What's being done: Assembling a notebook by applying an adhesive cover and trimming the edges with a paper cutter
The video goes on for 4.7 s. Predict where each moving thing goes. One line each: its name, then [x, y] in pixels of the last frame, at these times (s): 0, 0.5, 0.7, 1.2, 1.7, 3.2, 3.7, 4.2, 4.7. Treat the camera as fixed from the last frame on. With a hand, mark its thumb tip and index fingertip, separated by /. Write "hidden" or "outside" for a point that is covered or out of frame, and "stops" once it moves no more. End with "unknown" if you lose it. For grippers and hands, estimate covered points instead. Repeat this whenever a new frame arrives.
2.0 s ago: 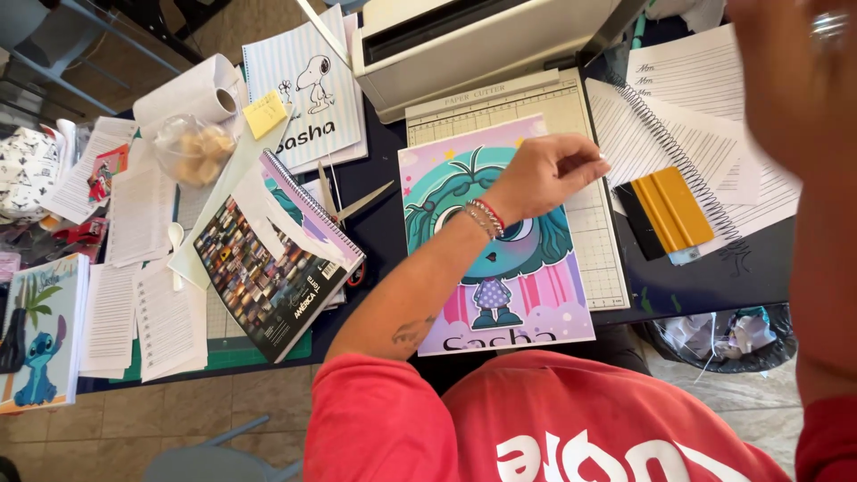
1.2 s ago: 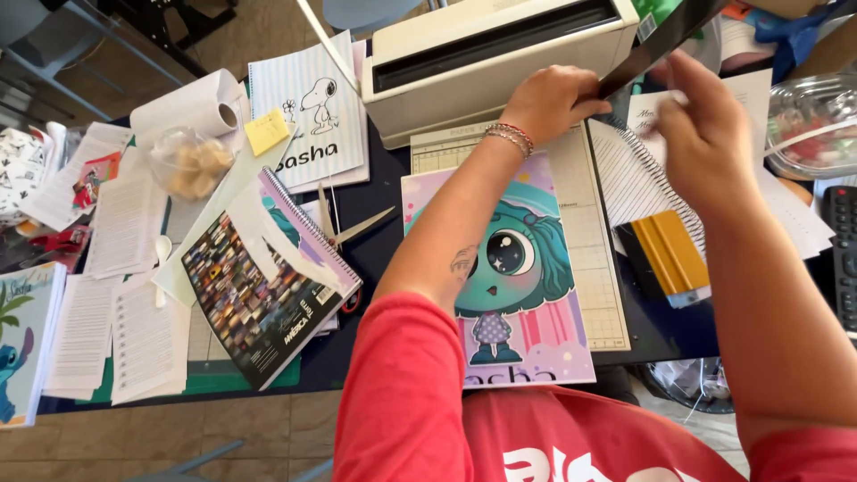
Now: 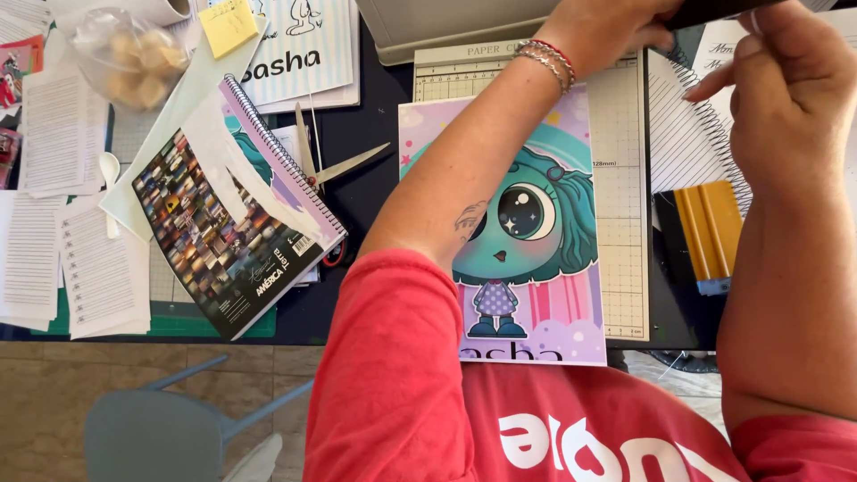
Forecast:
thin trimmed paper strip: [754, 21] [752, 23] [756, 22] [746, 29] hidden outside [711, 108] [770, 259] hidden
right hand: [749, 37]/outside [745, 45]/outside [747, 45]/outside [737, 48]/outside [713, 58]/outside outside [727, 157]/[711, 98] [802, 279]/[777, 270] [797, 405]/[770, 436]

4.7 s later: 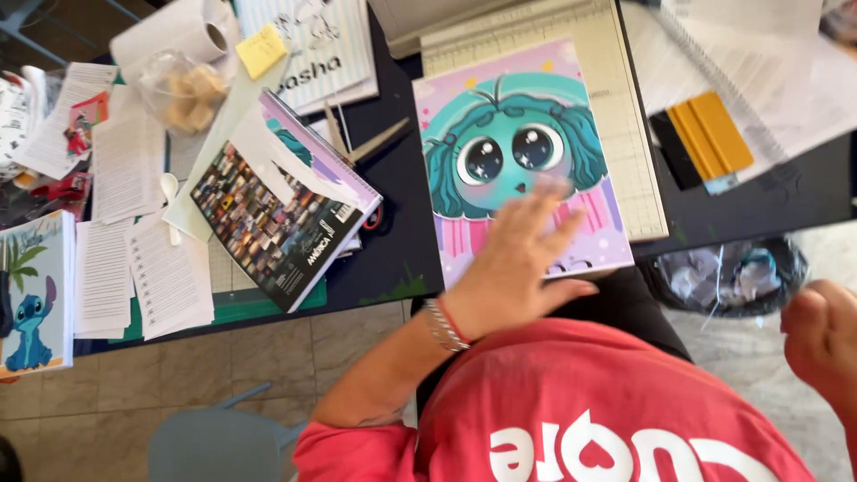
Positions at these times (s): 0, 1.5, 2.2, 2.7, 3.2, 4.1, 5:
notebook cover with teal cartoon girl: [517, 167] [588, 116] [578, 135] [569, 128] [566, 123] [567, 137] [568, 128]
left hand: [595, 293]/[587, 211] [596, 258]/[606, 192] [672, 119]/[642, 13] [657, 127]/[633, 18] [658, 129]/[636, 16] [652, 142]/[636, 29] [655, 140]/[634, 20]
right hand: [809, 290]/[793, 328] [717, 269]/[734, 283] [653, 249]/[656, 175] [632, 248]/[632, 191] [657, 239]/[670, 184] [691, 239]/[703, 221] [663, 253]/[690, 189]

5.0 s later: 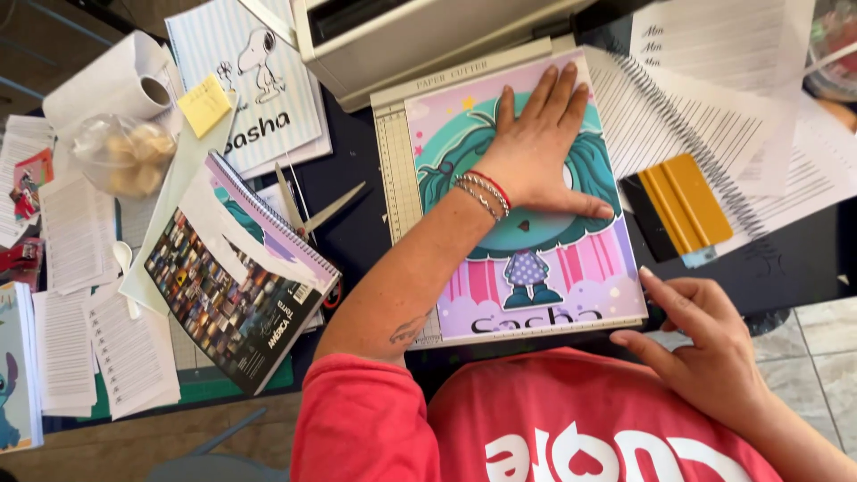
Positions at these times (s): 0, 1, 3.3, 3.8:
black paper cutter blade arm: [609, 11] [609, 11] [583, 322] [574, 330]
right hand: [623, 337]/[646, 275] [623, 334]/[641, 274] [734, 407]/[788, 382] [648, 435]/[706, 390]

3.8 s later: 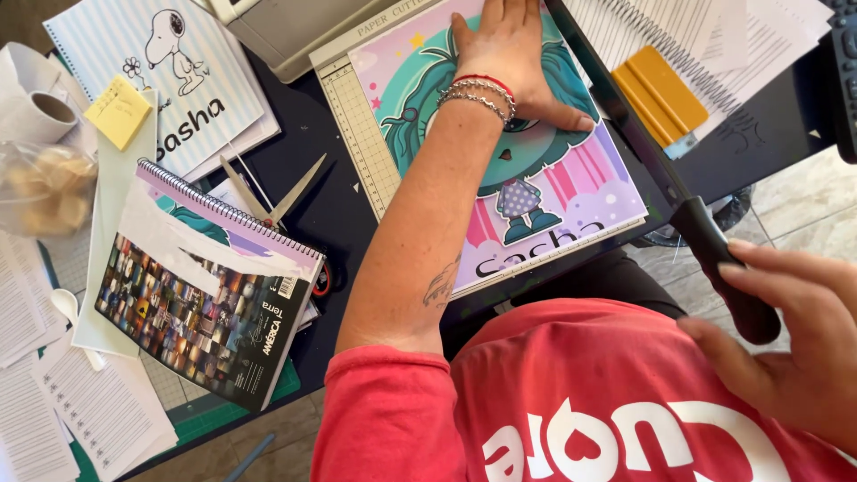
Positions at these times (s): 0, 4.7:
left hand: [591, 130]/outside [749, 298]/[740, 297]
right hand: [687, 323]/[736, 259] [740, 352]/[677, 196]

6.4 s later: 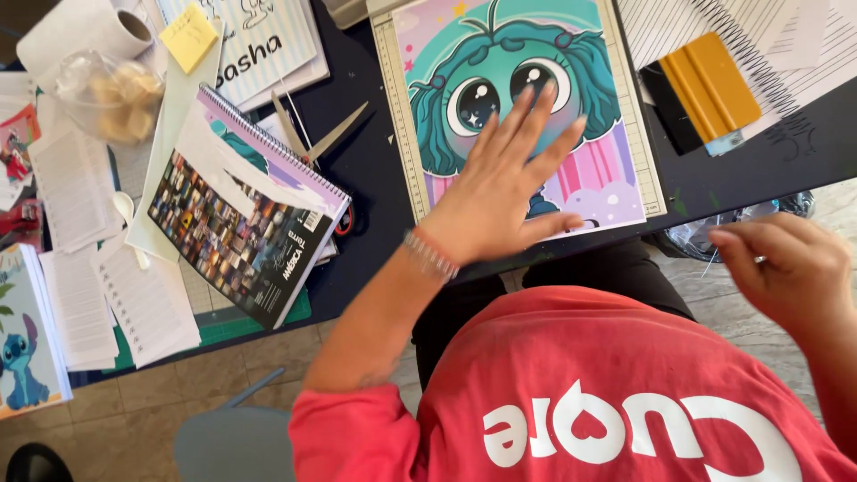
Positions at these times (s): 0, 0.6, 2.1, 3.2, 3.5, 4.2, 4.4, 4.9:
notebook cover with teal cartoon girl: [516, 118] [528, 111] [540, 107] stops
left hand: [581, 225]/[579, 118] [625, 199]/[621, 52] stops
right hand: [717, 228]/[724, 235] [642, 232]/[649, 210] [663, 225]/[650, 211] stops

